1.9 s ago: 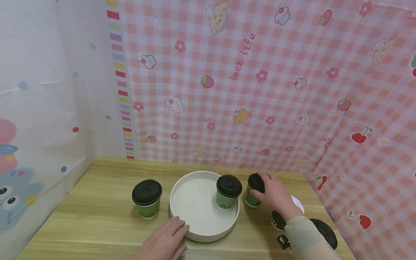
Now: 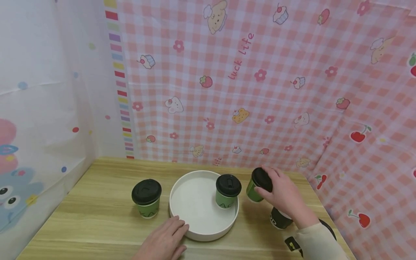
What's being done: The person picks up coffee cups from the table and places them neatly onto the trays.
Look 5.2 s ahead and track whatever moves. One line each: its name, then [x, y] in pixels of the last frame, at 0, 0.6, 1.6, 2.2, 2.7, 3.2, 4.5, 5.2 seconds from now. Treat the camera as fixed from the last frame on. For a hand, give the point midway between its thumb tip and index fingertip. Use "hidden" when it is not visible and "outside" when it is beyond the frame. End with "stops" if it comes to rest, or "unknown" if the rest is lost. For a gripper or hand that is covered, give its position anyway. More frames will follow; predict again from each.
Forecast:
green paper cup with black lid: [259, 185] [260, 191] [246, 195] [237, 199] [233, 201] [227, 205] [214, 211] [212, 213]
right hand: [256, 174] [256, 180] [243, 186] [233, 189] [228, 192] [223, 195] [211, 203] [208, 206]

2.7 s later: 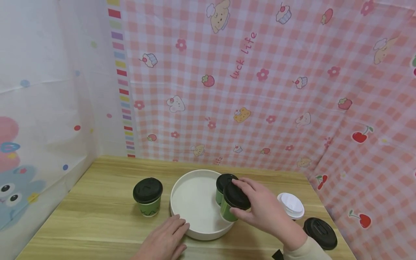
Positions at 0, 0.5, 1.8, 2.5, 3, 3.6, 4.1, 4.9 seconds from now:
green paper cup with black lid: [234, 201] [228, 204] [215, 210] [213, 213] stops
right hand: [230, 191] [225, 195] [212, 202] [209, 205] stops

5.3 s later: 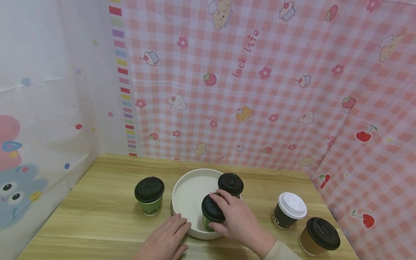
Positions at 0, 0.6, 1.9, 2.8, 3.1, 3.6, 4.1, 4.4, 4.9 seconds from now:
left hand: [190, 230] [189, 230] [189, 230] [187, 227] [181, 217] [177, 210] [178, 211] [180, 214] [181, 218]
right hand: [209, 205] [210, 206] [217, 202] [237, 206] [243, 208] [248, 212] [250, 216] stops

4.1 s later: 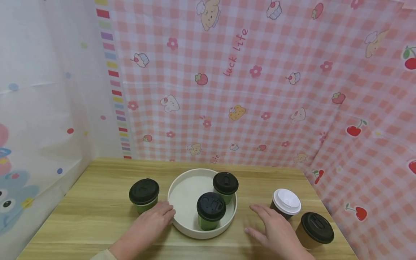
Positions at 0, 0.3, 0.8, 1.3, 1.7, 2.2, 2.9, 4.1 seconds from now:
green paper cup with black lid: [211, 211] [213, 210] [214, 209] [217, 209] [219, 207] [222, 205] [225, 200] [226, 194]
green paper cup with black lid: [225, 188] [224, 187] [223, 184] [222, 183] [220, 180] [217, 179] [213, 177] [208, 174]
left hand: [173, 212] [175, 215] [176, 219] [179, 223] [183, 228] [188, 233] [200, 236] [210, 237]
right hand: [245, 213] [245, 214] [245, 215] [245, 214] [246, 213] [248, 212] [252, 210] [261, 195]

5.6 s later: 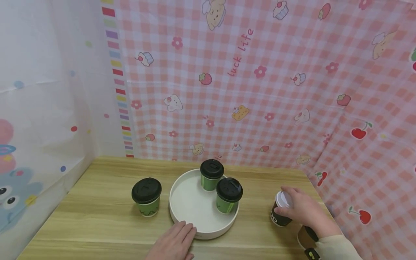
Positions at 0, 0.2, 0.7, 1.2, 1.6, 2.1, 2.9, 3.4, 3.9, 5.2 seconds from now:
black paper cup with white lid: [283, 209] [284, 208] [279, 200] [271, 200] [267, 201] [262, 203] [254, 206] [244, 207] [234, 208] [217, 210]
right hand: [274, 195] [274, 194] [271, 188] [263, 188] [260, 191] [255, 194] [248, 196] [238, 198] [228, 200] [212, 202]

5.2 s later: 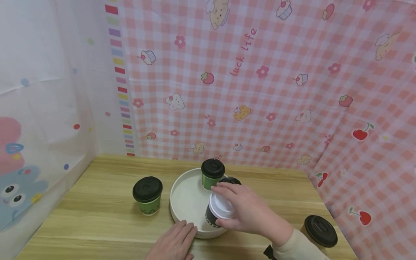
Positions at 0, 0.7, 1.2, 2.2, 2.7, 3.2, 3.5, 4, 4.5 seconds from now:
black paper cup with white lid: [219, 209] [214, 212] [212, 213] stops
right hand: [213, 202] [208, 204] [207, 205] [201, 208] [200, 206] [200, 205] [200, 207] [202, 207] [214, 207]

